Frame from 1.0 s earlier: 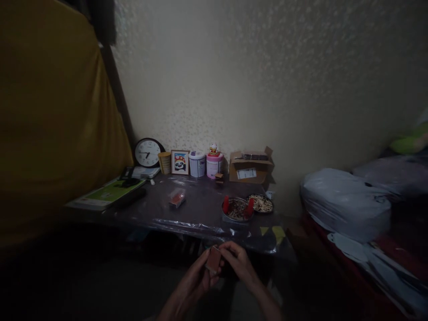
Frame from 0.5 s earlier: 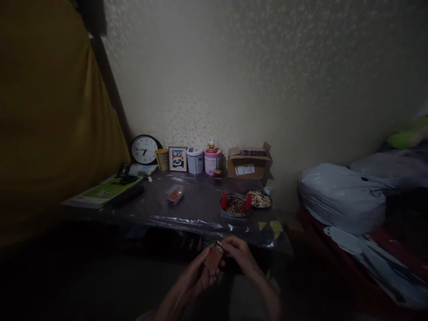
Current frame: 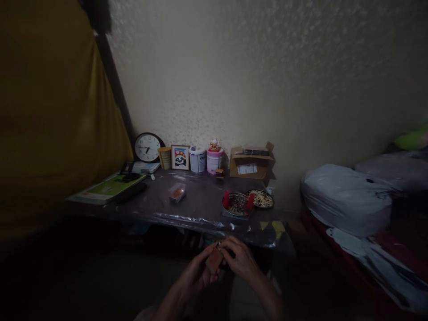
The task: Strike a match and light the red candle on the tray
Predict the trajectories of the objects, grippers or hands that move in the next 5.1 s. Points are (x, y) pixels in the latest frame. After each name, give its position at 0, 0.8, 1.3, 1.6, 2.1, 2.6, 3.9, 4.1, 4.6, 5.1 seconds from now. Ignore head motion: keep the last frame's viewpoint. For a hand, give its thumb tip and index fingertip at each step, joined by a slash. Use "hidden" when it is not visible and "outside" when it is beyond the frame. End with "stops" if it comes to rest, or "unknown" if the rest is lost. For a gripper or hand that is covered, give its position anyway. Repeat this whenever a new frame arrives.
red-brown matchbox: (215, 259) (214, 261) (215, 262) (215, 262) (214, 262) (215, 264) (211, 249) (211, 249) (211, 248) (214, 246)
left hand: (213, 248)/(220, 245) (213, 248)/(222, 247) (214, 249)/(222, 248) (214, 250)/(222, 249) (214, 251)/(222, 248) (215, 251)/(222, 246) (206, 243)/(209, 235) (206, 243)/(209, 237) (205, 241)/(209, 242) (213, 247)/(216, 240)

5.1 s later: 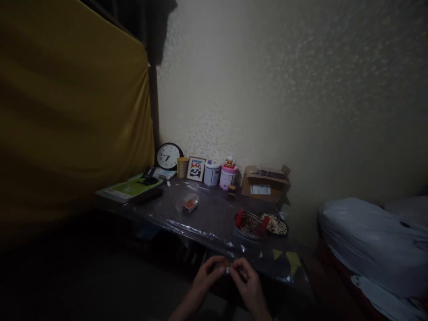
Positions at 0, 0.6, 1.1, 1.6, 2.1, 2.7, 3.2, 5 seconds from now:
red-brown matchbox: (223, 267) (224, 269) (224, 267) (225, 268) (225, 269) (225, 268) (226, 267) (218, 258)
wooden matchstick: hidden (243, 254) (238, 259) (234, 262) (233, 262) (233, 262) (234, 261) hidden
left hand: (223, 267)/(225, 260) (220, 266)/(223, 262) (220, 267)/(222, 261) (222, 267)/(223, 262) (222, 268)/(224, 260) (223, 268)/(223, 262) (222, 267)/(223, 263) (215, 257)/(219, 257)
right hand: (230, 268)/(232, 271) (242, 260)/(242, 255) (243, 258)/(241, 259) (238, 261)/(237, 264) (236, 263)/(235, 265) stops

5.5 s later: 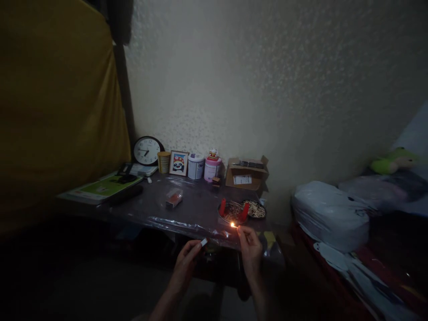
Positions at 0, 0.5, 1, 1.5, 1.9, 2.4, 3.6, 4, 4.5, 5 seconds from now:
wooden matchstick: (235, 226) (234, 226) (230, 223) (230, 208) (231, 201) (229, 199) (227, 200) (228, 201) (264, 210) (263, 211)
right hand: (241, 231)/(239, 232) (239, 230)/(238, 231) (236, 227)/(237, 227) (236, 212)/(236, 213) (236, 205)/(236, 205) (233, 202)/(233, 204) (232, 203)/(231, 204) (233, 203)/(232, 205) (268, 212)/(267, 214) (266, 213)/(264, 215)

